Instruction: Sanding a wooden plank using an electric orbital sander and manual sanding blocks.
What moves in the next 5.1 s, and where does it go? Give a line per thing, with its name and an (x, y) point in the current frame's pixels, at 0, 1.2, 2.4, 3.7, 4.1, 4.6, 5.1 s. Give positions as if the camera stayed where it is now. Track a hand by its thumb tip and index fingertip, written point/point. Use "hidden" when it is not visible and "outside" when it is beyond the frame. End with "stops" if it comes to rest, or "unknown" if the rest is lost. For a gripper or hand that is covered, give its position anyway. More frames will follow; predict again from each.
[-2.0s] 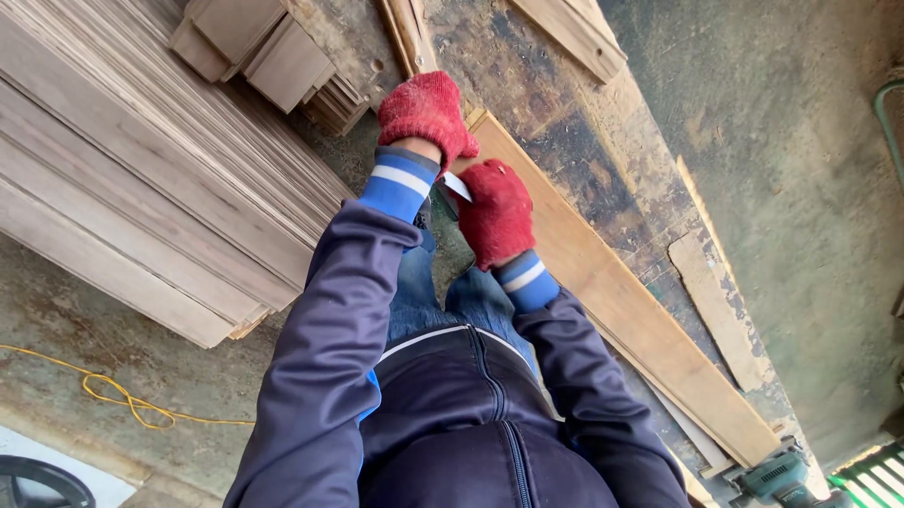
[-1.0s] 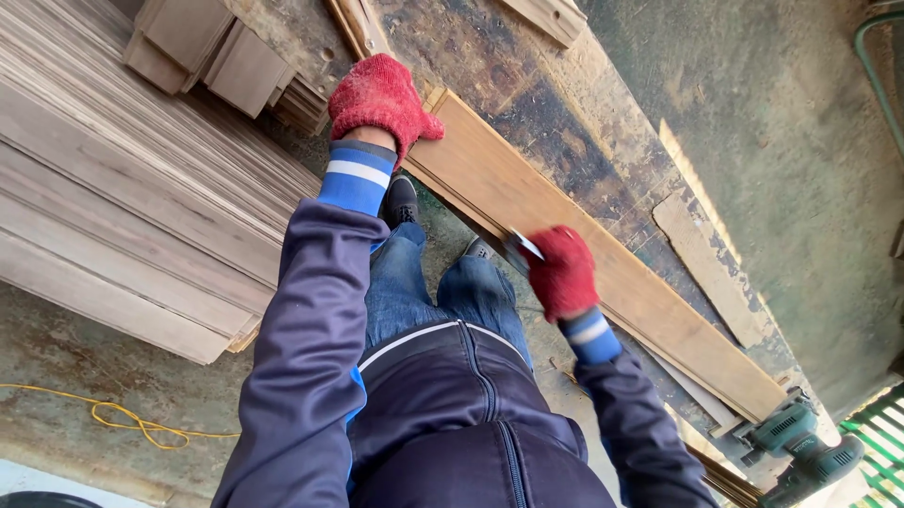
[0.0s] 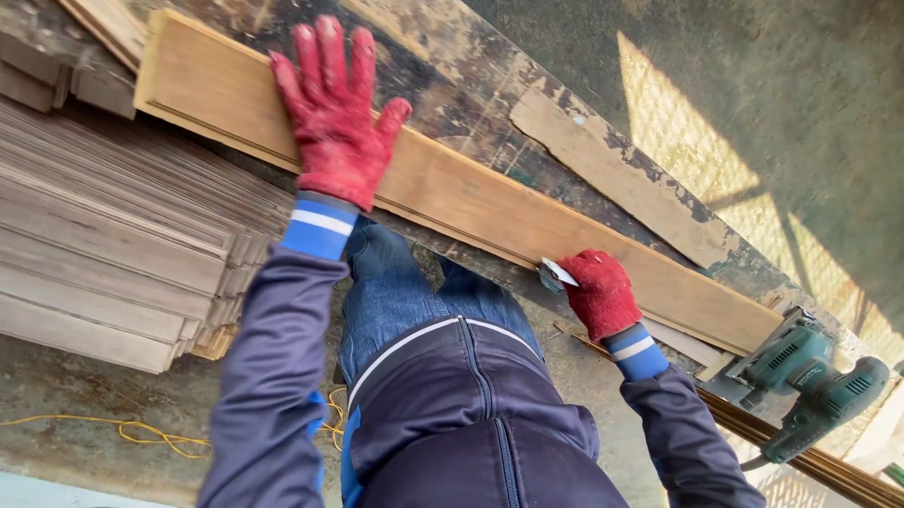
long wooden plank: (466, 198) (484, 202) (536, 227) (553, 231) (562, 233) (559, 232) (550, 228)
folded sandpaper: (555, 275) (551, 269) (564, 283) (684, 326) (689, 328) (695, 330) (725, 333)
left hand: (403, 97)/(353, 22) (415, 105)/(382, 42) (574, 196)/(554, 139) (584, 196)/(563, 139) (582, 195)/(561, 140) (581, 195)/(561, 140) (580, 196)/(555, 135)
right hand: (568, 281)/(557, 265) (560, 275)/(557, 256) (579, 290)/(582, 280) (686, 328)/(689, 317) (693, 334)/(699, 326) (702, 332)/(706, 321) (738, 343)/(745, 351)

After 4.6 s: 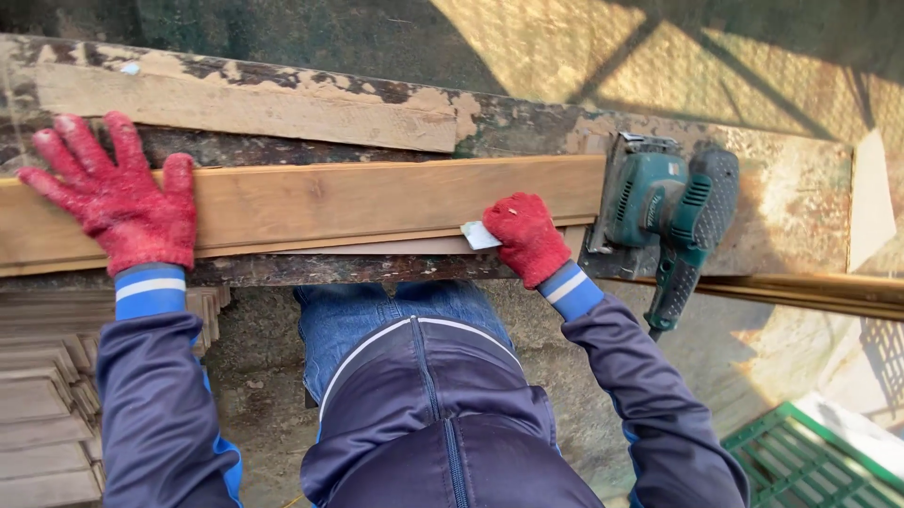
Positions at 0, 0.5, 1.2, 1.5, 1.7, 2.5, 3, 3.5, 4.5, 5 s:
long wooden plank: (212, 212) (197, 214) (219, 246) (26, 123) (54, 155) (115, 222) (146, 200) (206, 213) (106, 261) (23, 235)
folded sandpaper: (480, 234) (558, 214) (508, 344) (502, 324) (510, 310) (498, 293) (497, 289) (491, 267) (185, 290) outside
left hand: (182, 161)/(109, 113) (184, 162)/(103, 111) (248, 247)/(229, 224) outside unknown
right hand: (492, 232)/(484, 218) (574, 218)/(590, 223) (501, 349)/(519, 336) (494, 328)/(516, 319) (493, 312)/(519, 304) (483, 303)/(502, 293) (482, 296)/(496, 286) (481, 277)/(493, 265) (192, 296)/(178, 290) outside

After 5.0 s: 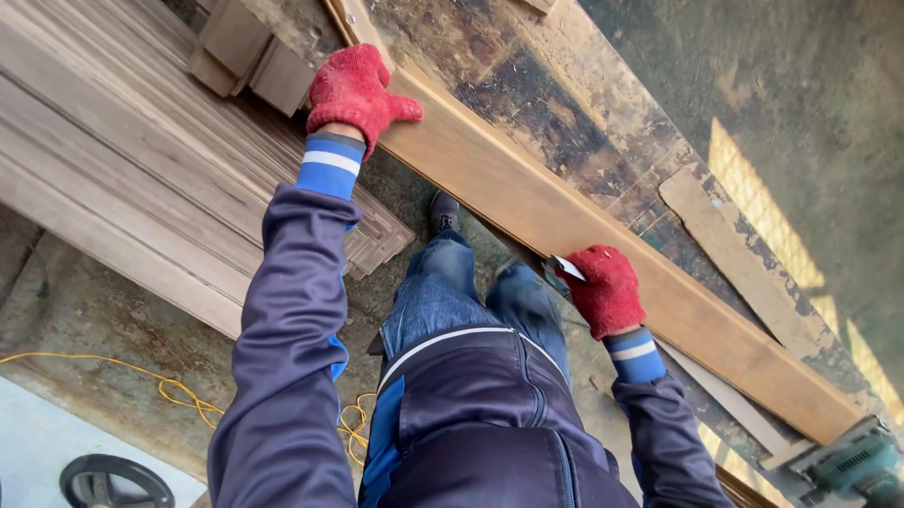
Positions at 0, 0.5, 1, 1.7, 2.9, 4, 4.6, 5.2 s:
long wooden plank: (579, 237) (562, 228) (580, 233) (585, 239) (590, 237) (623, 261) (667, 282) (681, 292)
folded sandpaper: (564, 270) (372, 147) (514, 235) (544, 251) (439, 179) (688, 343) (737, 385) (759, 397)
left hand: (417, 112)/(381, 89) (416, 121)/(382, 98) (420, 117)/(388, 87) (416, 114)/(382, 80) (413, 109)/(374, 81) (580, 186)/(577, 120) (590, 193)/(587, 126) (583, 192)/(578, 124)
right hand: (555, 271)/(559, 262) (371, 146)/(369, 114) (502, 238)/(505, 227) (534, 253)/(538, 244) (451, 193)/(454, 182) (682, 342)/(686, 336) (732, 382)/(734, 375) (762, 404)/(767, 410)

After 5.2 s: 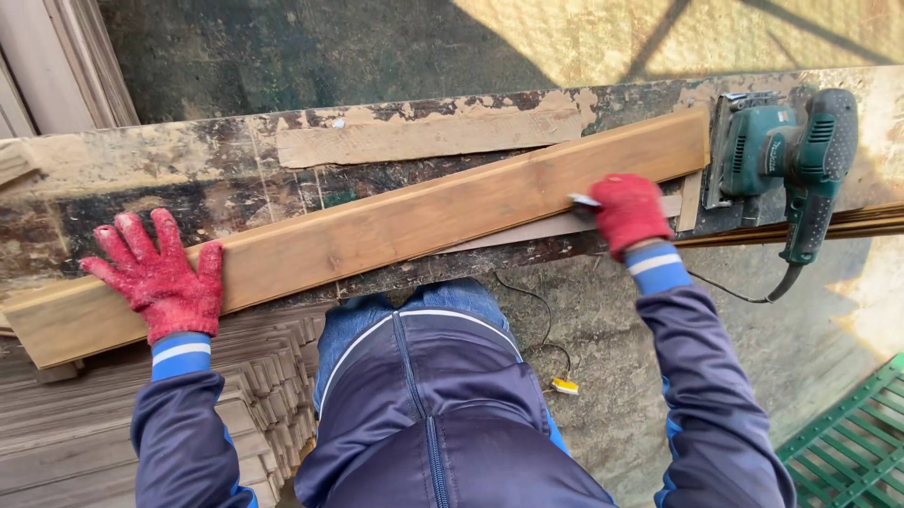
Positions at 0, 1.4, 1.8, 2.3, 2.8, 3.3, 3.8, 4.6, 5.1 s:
long wooden plank: (367, 233) (391, 228) (396, 223) (395, 225) (402, 225) (392, 224) (381, 229) (397, 225) (399, 224)
folded sandpaper: (583, 205) (434, 231) (511, 208) (470, 222) (476, 201) (448, 202) (387, 218) (540, 179) (540, 197)
left hand: (218, 246)/(156, 210) (210, 264)/(148, 215) stops
right hand: (589, 209)/(600, 208) (439, 244)/(449, 220) (498, 221)/(507, 214) (479, 229)/(473, 219) (464, 219)/(462, 213) (445, 214)/(441, 210) (397, 234)/(398, 210) (507, 192)/(513, 183) (521, 206)/(534, 211)

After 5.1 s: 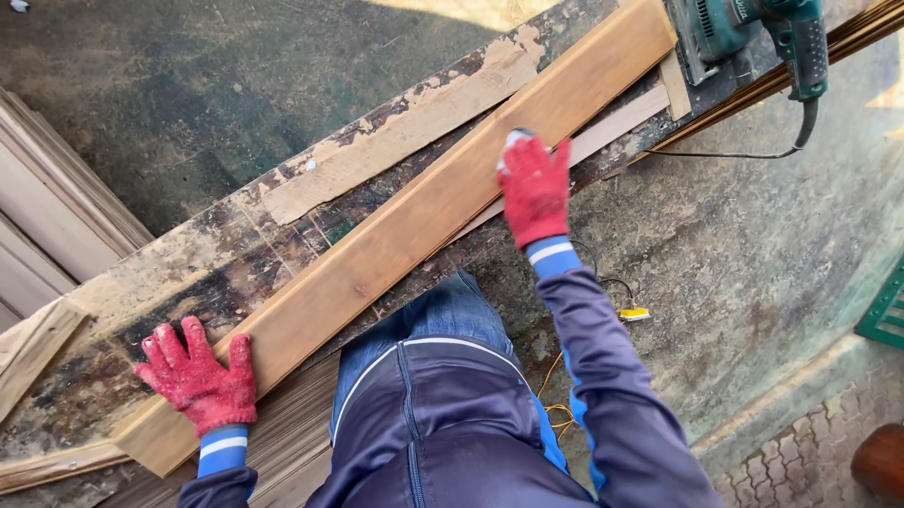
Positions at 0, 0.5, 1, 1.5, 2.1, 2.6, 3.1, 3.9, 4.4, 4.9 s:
long wooden plank: (400, 230) (399, 233) (393, 234) (400, 234) (369, 266) (375, 261) (377, 248) (421, 215) (420, 213) (430, 210)
folded sandpaper: (514, 145) (536, 143) (522, 130) (493, 157) (240, 399) (179, 442) (501, 180) (635, 47) (646, 3) (662, 32)
left hand: (247, 340)/(190, 322) (248, 340)/(192, 321) (247, 338)/(187, 322) (198, 371)/(118, 383) (172, 429)/(153, 443) (164, 443)/(157, 444) (152, 441)/(75, 470) (415, 185)/(358, 169) stops
right hand: (499, 163)/(515, 161) (537, 166)/(560, 143) (511, 168)/(506, 154) (477, 191)/(478, 167) (265, 421)/(235, 407) (214, 443)/(178, 437) (483, 203)/(482, 189) (613, 83)/(622, 62) (610, 40)/(625, 13) (645, 66)/(660, 40)

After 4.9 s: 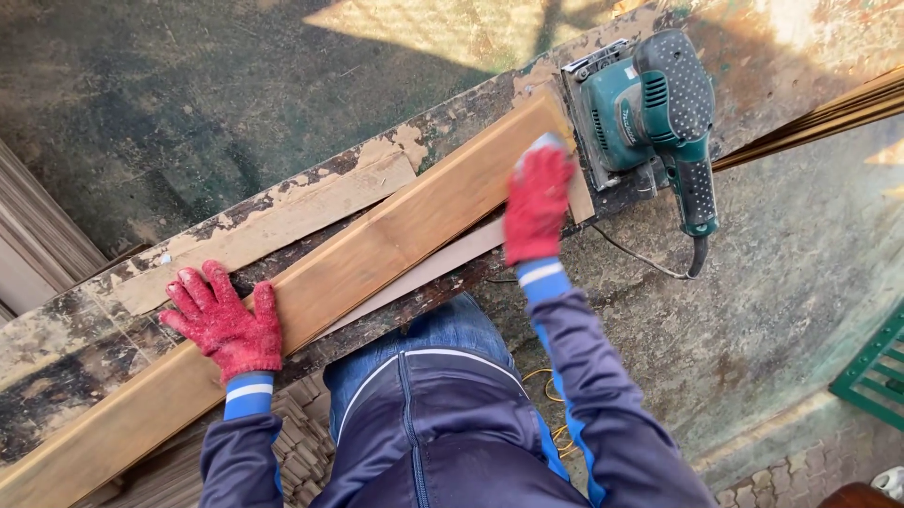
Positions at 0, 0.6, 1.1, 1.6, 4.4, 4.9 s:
long wooden plank: (290, 306) (281, 310) (294, 306) (274, 313) outside outside
folded sandpaper: (544, 147) (476, 189) (716, 201) (713, 129) hidden hidden
left hand: (269, 284)/(210, 263) (265, 287)/(207, 265) (334, 337)/(267, 278) (318, 347)/(275, 267) outside outside
right hand: (523, 181)/(543, 153) (459, 214)/(475, 193) (720, 224)/(739, 217) (734, 97)/(793, 66) unknown

